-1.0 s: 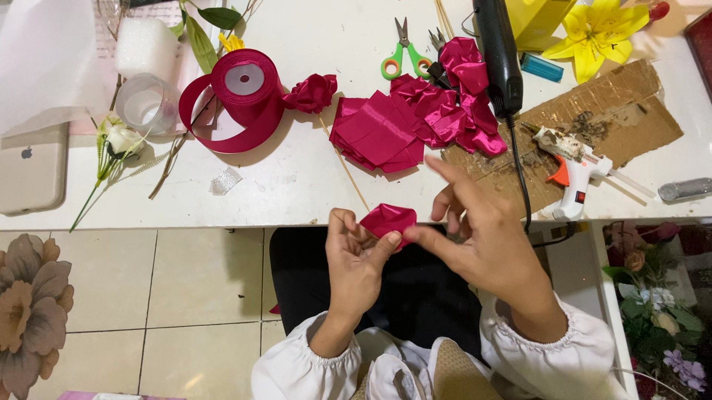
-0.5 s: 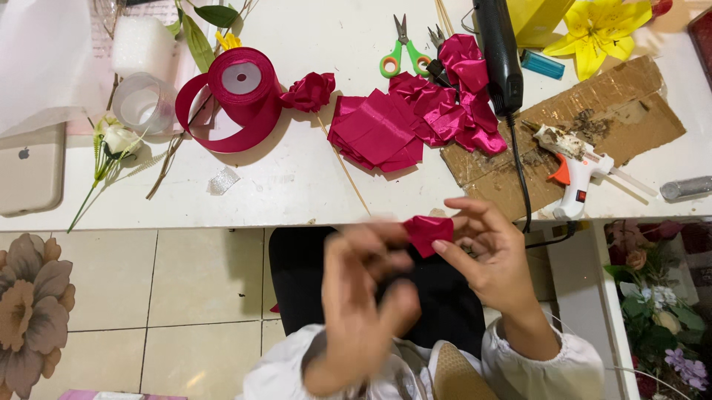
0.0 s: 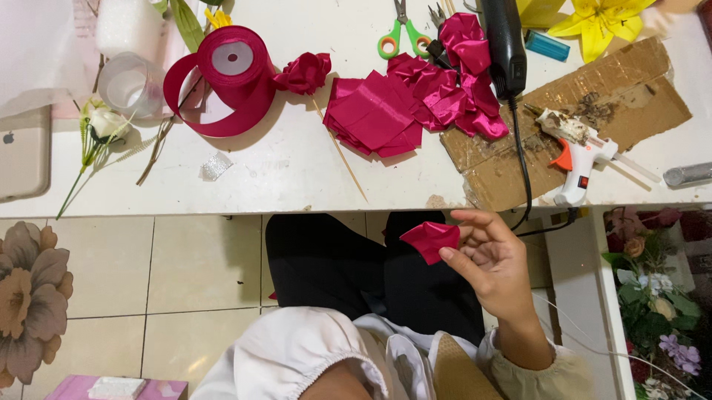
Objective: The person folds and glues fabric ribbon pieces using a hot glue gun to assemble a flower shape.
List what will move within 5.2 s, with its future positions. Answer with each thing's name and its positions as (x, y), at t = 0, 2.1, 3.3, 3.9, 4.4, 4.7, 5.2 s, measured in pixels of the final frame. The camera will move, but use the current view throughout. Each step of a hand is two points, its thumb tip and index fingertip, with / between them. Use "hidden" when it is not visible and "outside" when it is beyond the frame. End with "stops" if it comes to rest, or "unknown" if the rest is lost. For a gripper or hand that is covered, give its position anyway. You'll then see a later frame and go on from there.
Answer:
folded magenta ribbon petal: (431, 240) (414, 163) (403, 82) (455, 76) hidden hidden hidden
magenta satin ribbon piece: hidden hidden hidden hidden (390, 99) (393, 108) (424, 146)
left hand: (10, 246)/(52, 239) (396, 168)/(389, 160) (370, 82)/(350, 95) (380, 127)/(367, 104) (362, 134)/(360, 124) (369, 142)/(364, 132) (423, 174)/(427, 148)
right hand: (441, 252)/(452, 216) (424, 176)/(431, 157) (416, 84)/(417, 75) (459, 86)/(470, 86) (392, 118)/(413, 101) (411, 110)/(410, 103) (413, 164)/(415, 164)

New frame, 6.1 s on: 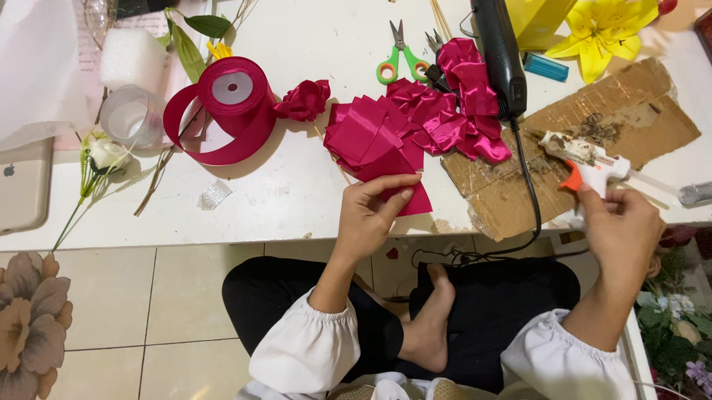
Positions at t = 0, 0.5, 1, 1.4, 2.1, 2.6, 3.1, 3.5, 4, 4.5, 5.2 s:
magenta satin ribbon piece: (400, 184) (403, 189) (402, 194) (401, 195) (402, 188) (403, 189) (404, 187) (410, 200) (417, 181) (431, 189) (433, 187)
white hot glue gun: (592, 164) (655, 175) (578, 244) (507, 256) (510, 244) (510, 241) (627, 220) (612, 179) (600, 177) stops
left hand: (411, 191)/(419, 180) (411, 193)/(417, 173) (413, 197)/(418, 175) (417, 199)/(419, 175) (422, 203)/(415, 169) (422, 203)/(416, 170) (413, 196)/(414, 169) (412, 199)/(413, 198) (417, 200)/(419, 179) (427, 213)/(432, 181) (418, 207)/(428, 183)
right hand: (587, 187)/(599, 200) (641, 199)/(617, 202) (529, 253)/(533, 224) (516, 262)/(487, 264) (511, 253)/(499, 272) (513, 251)/(500, 269) (595, 239)/(620, 207) (608, 189)/(632, 184) (601, 185)/(618, 199) (447, 231)/(439, 222) (430, 218)/(430, 217)

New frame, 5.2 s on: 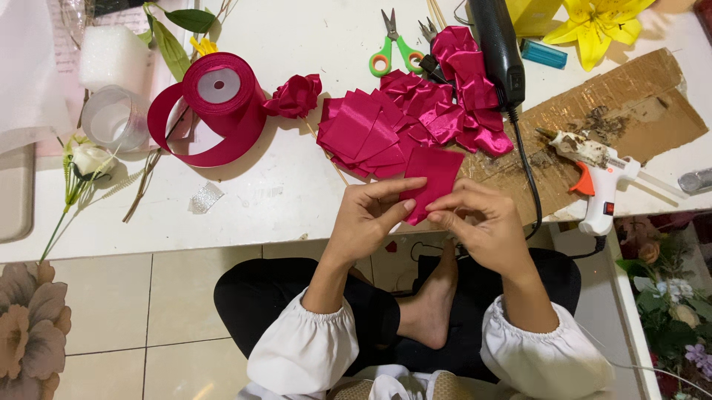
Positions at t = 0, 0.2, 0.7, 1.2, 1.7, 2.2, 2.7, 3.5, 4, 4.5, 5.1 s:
magenta satin ribbon piece: (429, 181) (428, 178) (423, 164) (421, 164) (421, 163) (420, 162) (421, 165) (419, 176) (423, 176) (411, 170) (421, 198)
left hand: (415, 202)/(425, 177) (411, 193)/(426, 169) (407, 193)/(423, 162) (405, 193)/(421, 160) (407, 192)/(419, 159) (410, 192)/(419, 159) (417, 194)/(414, 163) (417, 201)/(389, 151) (416, 196)/(391, 150) (413, 196)/(385, 150) (425, 213)/(407, 157)
right hand: (427, 213)/(428, 212) (429, 203)/(430, 199) (426, 194)/(427, 189) (426, 193)/(427, 187) (424, 191)/(426, 187) (421, 185)/(427, 185) (420, 188)/(451, 163) (423, 201)/(453, 164) (433, 195)/(458, 163) (411, 209)/(441, 168) (529, 194)/(535, 190)

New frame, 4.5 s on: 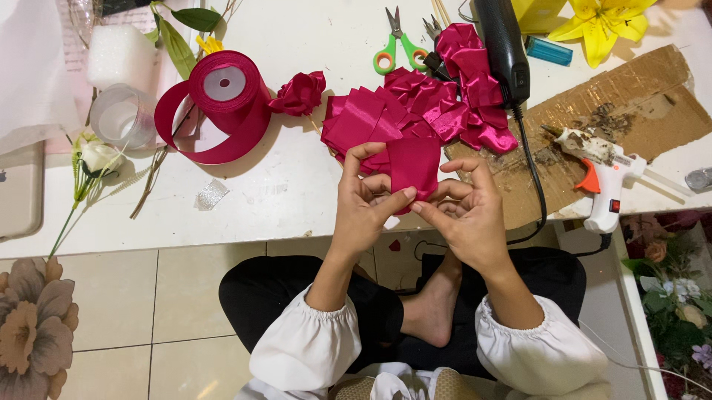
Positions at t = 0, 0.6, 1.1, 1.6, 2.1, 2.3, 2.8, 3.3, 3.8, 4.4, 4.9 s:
magenta satin ribbon piece: (414, 168) (424, 196) (421, 194) (415, 194) (411, 197) (410, 198) (411, 198) (411, 199) (413, 198) (419, 202) (423, 214)
white hot glue gun: (606, 163) (606, 163) (607, 164) (661, 160) (661, 211) (589, 227) (516, 230) (515, 228) (616, 196) (613, 156) (612, 158)
left hand: (416, 193)/(388, 148) (428, 210)/(410, 155) (425, 209)/(405, 166) (422, 206)/(403, 180) (418, 206)/(425, 178) (416, 196)/(423, 178) (418, 199)/(425, 176) (420, 203)/(427, 180) (416, 198)/(425, 177) (423, 202)/(404, 142) (425, 215)/(410, 142)
right hand: (414, 206)/(444, 166) (533, 190)/(538, 187) (591, 183)/(613, 202) (628, 185)/(656, 194) (612, 219)/(600, 204) (558, 240)/(555, 206) (501, 233)/(501, 253) (501, 231)/(501, 252) (602, 216)/(596, 183) (618, 146)/(624, 195) (498, 187)/(499, 196)

